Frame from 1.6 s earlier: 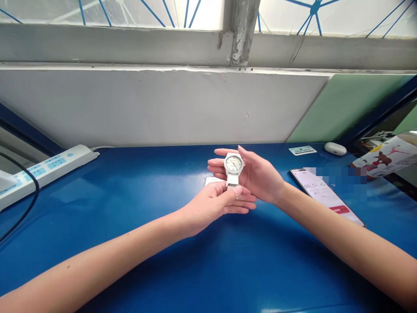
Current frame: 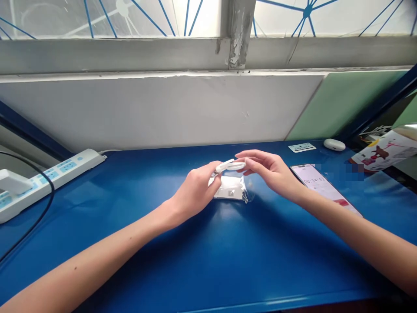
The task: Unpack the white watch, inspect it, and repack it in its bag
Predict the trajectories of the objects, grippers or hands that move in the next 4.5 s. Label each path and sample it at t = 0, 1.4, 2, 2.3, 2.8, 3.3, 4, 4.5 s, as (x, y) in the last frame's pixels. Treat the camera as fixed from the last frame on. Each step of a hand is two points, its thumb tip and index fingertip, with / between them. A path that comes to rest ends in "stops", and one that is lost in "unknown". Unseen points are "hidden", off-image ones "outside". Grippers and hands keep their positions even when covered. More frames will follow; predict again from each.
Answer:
white wristwatch: (233, 165) (249, 179) (244, 184) (243, 182) (242, 181) hidden hidden hidden
left hand: (219, 177)/(229, 172) (231, 196)/(231, 176) (231, 196)/(228, 177) (231, 196)/(228, 177) (231, 196)/(228, 178) (231, 196)/(230, 178) (231, 204)/(230, 177) (231, 204)/(231, 178)
right hand: (244, 161)/(235, 159) (252, 184)/(242, 177) (249, 187)/(241, 183) (249, 186)/(244, 186) (249, 185)/(244, 185) (244, 198)/(236, 192) (247, 187)/(238, 182) (244, 192)/(234, 188)

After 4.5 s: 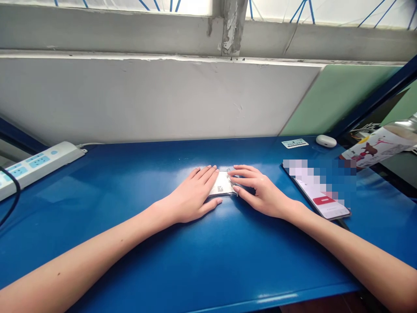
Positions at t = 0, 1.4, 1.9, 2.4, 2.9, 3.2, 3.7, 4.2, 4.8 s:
white wristwatch: hidden hidden hidden hidden (243, 168) (244, 170) (232, 180) stops
clear plastic bag with white card and round tag: (220, 183) (221, 183) (224, 185) (226, 179) (237, 173) (238, 179) (229, 189) stops
left hand: (221, 201)/(222, 174) (221, 196)/(222, 174) (221, 197)/(229, 177) (219, 191)/(223, 171) (218, 195)/(220, 169) (220, 196)/(220, 165) (224, 213)/(219, 160) (223, 224)/(224, 163) (224, 219)/(223, 170)
right hand: (235, 189)/(225, 185) (233, 188)/(226, 185) (239, 181)/(229, 173) (245, 174)/(237, 171) (258, 162)/(254, 162) (254, 160)/(252, 166) (242, 170)/(238, 172) (242, 174)/(236, 173) (238, 182)/(231, 167)

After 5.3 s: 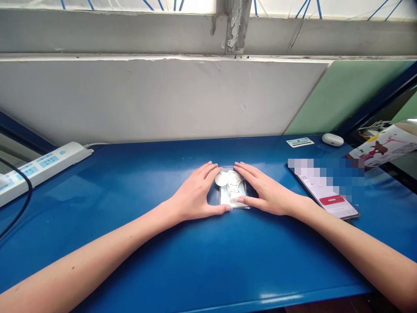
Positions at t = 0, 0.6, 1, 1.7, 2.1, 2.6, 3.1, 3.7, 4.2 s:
white wristwatch: (233, 180) (233, 180) (232, 178) (232, 178) (232, 178) (228, 170) (234, 178) stops
clear plastic bag with white card and round tag: (233, 188) (232, 187) (232, 185) (232, 185) (232, 185) (224, 174) (227, 179) stops
left hand: (230, 211)/(223, 170) (225, 196)/(222, 171) (228, 202)/(224, 170) (228, 199)/(220, 167) (226, 198)/(220, 167) (212, 177)/(215, 166) (222, 192)/(219, 167) (224, 196)/(217, 166) (223, 196)/(215, 166)
right hand: (238, 200)/(233, 169) (238, 199)/(234, 168) (239, 204)/(236, 166) (240, 202)/(235, 164) (240, 201)/(235, 164) (243, 182)/(237, 166) (245, 185)/(237, 169) (243, 190)/(237, 165) (246, 192)/(238, 164)

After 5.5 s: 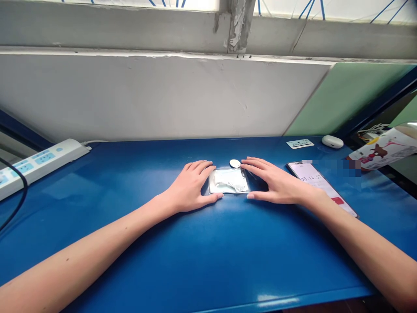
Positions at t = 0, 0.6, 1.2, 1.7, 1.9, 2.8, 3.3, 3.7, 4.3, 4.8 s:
white wristwatch: (237, 181) (241, 173) hidden hidden hidden hidden hidden hidden hidden hidden
right hand: (248, 198)/(240, 166) (255, 172)/(246, 170) (249, 174)/(241, 168) (245, 194)/(238, 167) (245, 194)/(237, 167) (239, 188)/(241, 165) (245, 180)/(236, 170) (244, 179)/(236, 171) (246, 176)/(232, 168) (248, 177)/(231, 171)

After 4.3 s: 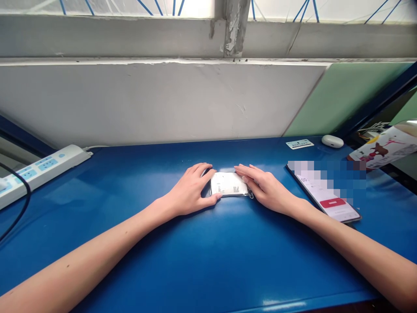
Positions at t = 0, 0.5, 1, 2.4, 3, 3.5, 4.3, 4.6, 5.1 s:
white wristwatch: hidden hidden hidden (242, 181) (242, 180) (244, 181) (246, 181) (249, 169) (263, 151)
right hand: (245, 178)/(232, 170) (248, 178)/(231, 173) (249, 182)/(242, 185) (241, 190)/(235, 183) (246, 184)/(240, 179) (250, 184)/(244, 176) (245, 191)/(237, 181) (254, 173)/(244, 169) (267, 154)/(260, 150)

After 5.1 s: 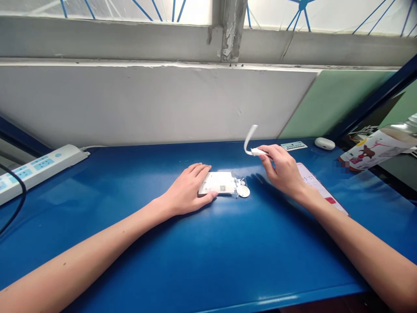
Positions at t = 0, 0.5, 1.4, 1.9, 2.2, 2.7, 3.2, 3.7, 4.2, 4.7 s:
white wristwatch: (258, 152) (241, 178) (221, 155) (221, 152) (218, 152) (225, 144) (219, 149) stops
left hand: (216, 194)/(214, 169) (221, 191)/(226, 167) (235, 181)/(247, 192) (234, 178)/(247, 186) (231, 179)/(243, 187) (230, 173)/(245, 182) (226, 176)/(234, 181) (223, 171)/(236, 177) (226, 168)/(239, 175) (235, 179)/(244, 183)
right hand: (262, 155)/(255, 152) (239, 182)/(234, 177) (217, 146)/(204, 159) (218, 145)/(204, 154) (216, 143)/(202, 152) (225, 131)/(208, 140) (222, 142)/(202, 148) (219, 136)/(214, 147) (219, 138)/(209, 145) (217, 139)/(204, 144)

